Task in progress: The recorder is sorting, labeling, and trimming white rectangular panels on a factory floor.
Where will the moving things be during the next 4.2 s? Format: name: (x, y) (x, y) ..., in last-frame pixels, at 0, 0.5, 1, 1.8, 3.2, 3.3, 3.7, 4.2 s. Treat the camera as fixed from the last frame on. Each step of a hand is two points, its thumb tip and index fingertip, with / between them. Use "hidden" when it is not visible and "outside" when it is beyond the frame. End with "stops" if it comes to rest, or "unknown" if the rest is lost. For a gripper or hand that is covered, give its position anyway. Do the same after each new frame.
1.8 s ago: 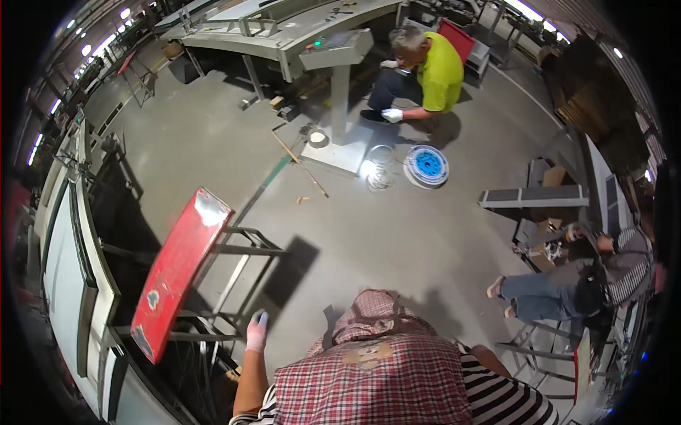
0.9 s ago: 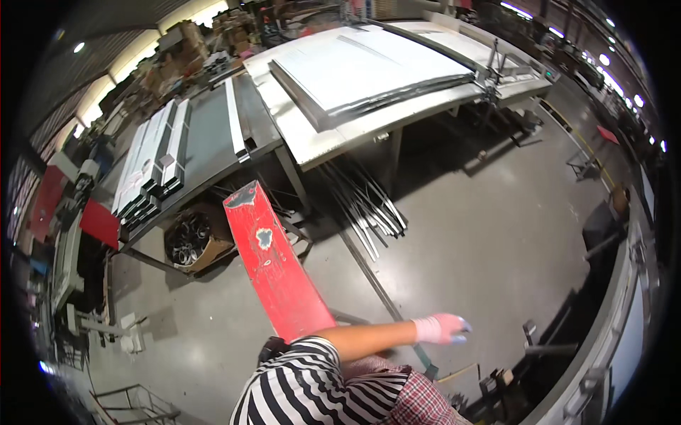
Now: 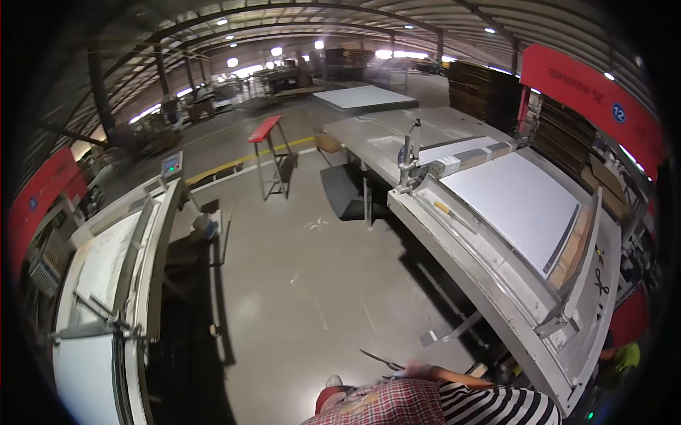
long knife with dark handle: (385, 362) (343, 423) outside outside hidden hidden hidden hidden
left hand: outside (260, 301)/(258, 306) (353, 284)/(352, 282) (421, 396)/(423, 390) unknown
right hand: (394, 376)/(398, 373) (402, 339)/(406, 339) outside outside unknown

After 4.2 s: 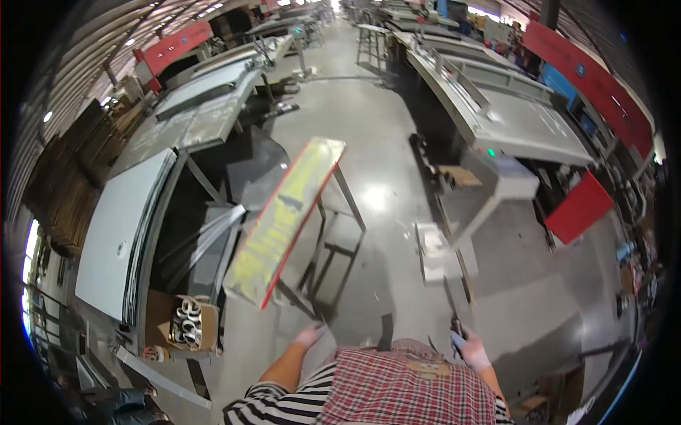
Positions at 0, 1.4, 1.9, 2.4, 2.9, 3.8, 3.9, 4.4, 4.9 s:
long knife with dark handle: (454, 317) (395, 87) (323, 72) (302, 66) (272, 60) (271, 63) (271, 63) (277, 64) (272, 66)
left hand: (328, 330)/(324, 327) (350, 88)/(349, 93) (302, 89)/(300, 93) (261, 58)/(257, 59) (256, 71)/(254, 67) (257, 69)/(254, 66) (257, 70)/(255, 67) stops
right hand: (455, 336)/(454, 335) (399, 90)/(401, 91) (330, 72)/(330, 73) (307, 65)/(308, 67) (277, 58)/(276, 59) (275, 61)/(274, 62) stops

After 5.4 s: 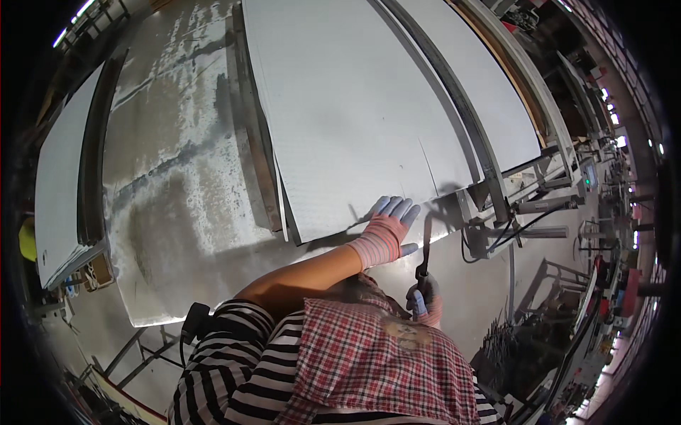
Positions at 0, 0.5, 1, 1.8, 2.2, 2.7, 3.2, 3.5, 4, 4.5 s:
long knife with dark handle: (425, 258) (394, 263) (330, 262) (321, 260) (315, 245) (315, 240) (313, 250) (308, 238) (306, 245) (311, 262)
left hand: (413, 246)/(411, 206) (312, 223)/(309, 192) (312, 190)/(316, 157) (319, 195)/(324, 159) (319, 197)/(323, 160) (319, 199)/(325, 162) (313, 194)/(322, 158) (312, 183)/(325, 149) (308, 185)/(321, 153) (305, 183)/(319, 153)
right hand: (416, 292)/(422, 270) (396, 300)/(405, 278) (336, 302)/(350, 270) (334, 306)/(343, 278) (317, 267)/(325, 255) (318, 266)/(328, 258) (317, 282)/(324, 263) (308, 262)/(312, 256) (314, 268)/(318, 259) (321, 282)/(323, 273)

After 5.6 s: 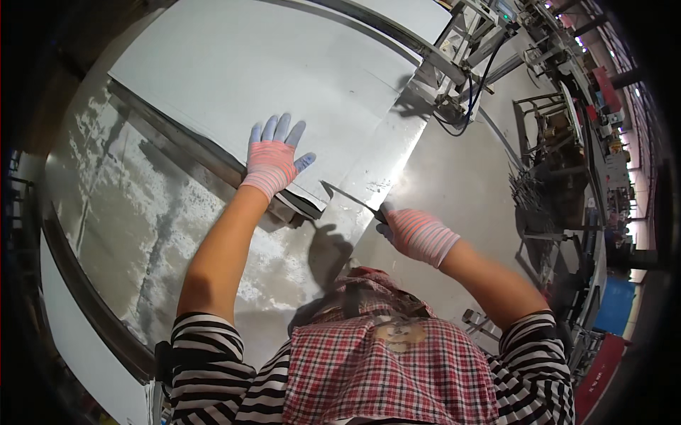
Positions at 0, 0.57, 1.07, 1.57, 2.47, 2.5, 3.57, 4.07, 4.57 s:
long knife with dark handle: (362, 204) (343, 178) (332, 177) (329, 184) (326, 196) (324, 197) (376, 233) (308, 91) (295, 97)
left hand: (309, 153)/(300, 119) (309, 150)/(302, 121) (313, 151)/(304, 121) (314, 156)/(304, 121) (296, 156)/(293, 120) (295, 155)/(292, 121) (296, 152)/(293, 117) (303, 159)/(294, 123) (296, 240)/(312, 239)
right hand: (381, 226)/(389, 217) (368, 195)/(376, 188) (348, 191)/(357, 186) (349, 195)/(349, 188) (341, 218)/(340, 215) (340, 219)/(338, 215) (392, 244)/(392, 239) (330, 117)/(336, 108) (329, 120)/(317, 106)

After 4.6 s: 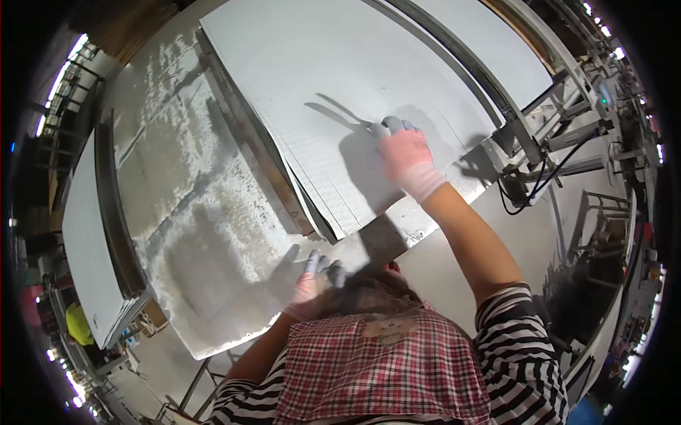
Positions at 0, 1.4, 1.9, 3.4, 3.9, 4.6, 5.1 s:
long knife with dark handle: (360, 119) (375, 135) stops
loose bundle of thin offcut strips: (266, 136) (253, 130) (249, 124) (331, 251) (405, 354) (396, 367) (314, 301)
left hand: (308, 253)/(325, 257) (287, 221)/(296, 224) (303, 207)/(280, 202) (374, 314)/(383, 309) (385, 366)/(414, 347) (363, 355)/(368, 348) (289, 353)/(290, 349)
right hand: (384, 155)/(378, 137) (364, 237)/(345, 223) (366, 240)/(344, 223) (370, 348)/(373, 311) (452, 424)/(452, 411) (463, 418)/(465, 398) (362, 361)/(360, 342)

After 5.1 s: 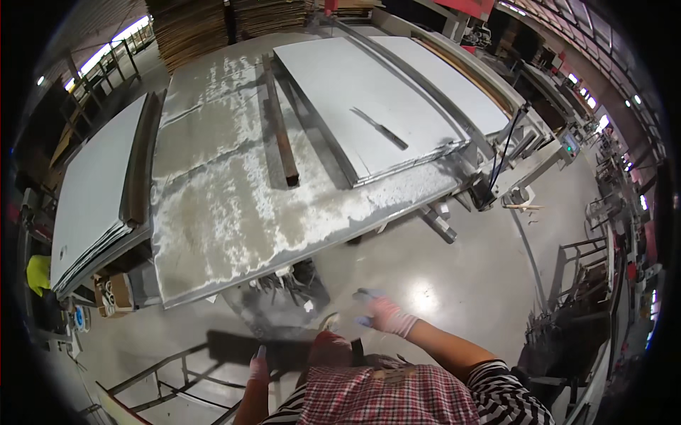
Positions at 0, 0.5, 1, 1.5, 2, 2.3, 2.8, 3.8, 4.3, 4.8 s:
stack of narrow white panel strips: (320, 112) (320, 112) (310, 114) (310, 115) (312, 123) (322, 142) (364, 159) (502, 354) (429, 373) (422, 367)
left hand: (261, 345)/(262, 345) (326, 200)/(319, 188) (340, 160)/(343, 172) (338, 156)/(343, 166) (337, 163)/(345, 178) (301, 115)/(326, 125) (327, 115)/(360, 103) (497, 345)/(485, 360) (411, 366)/(401, 377) (407, 358)/(397, 368)
right hand: (351, 321)/(350, 297) (363, 204)/(364, 183) (366, 187)/(357, 176) (364, 177)/(358, 167) (341, 175)/(346, 165) (376, 204)/(373, 174) (447, 328)/(465, 278) outside/(448, 424) (448, 393)/(423, 401) (432, 365)/(413, 371)

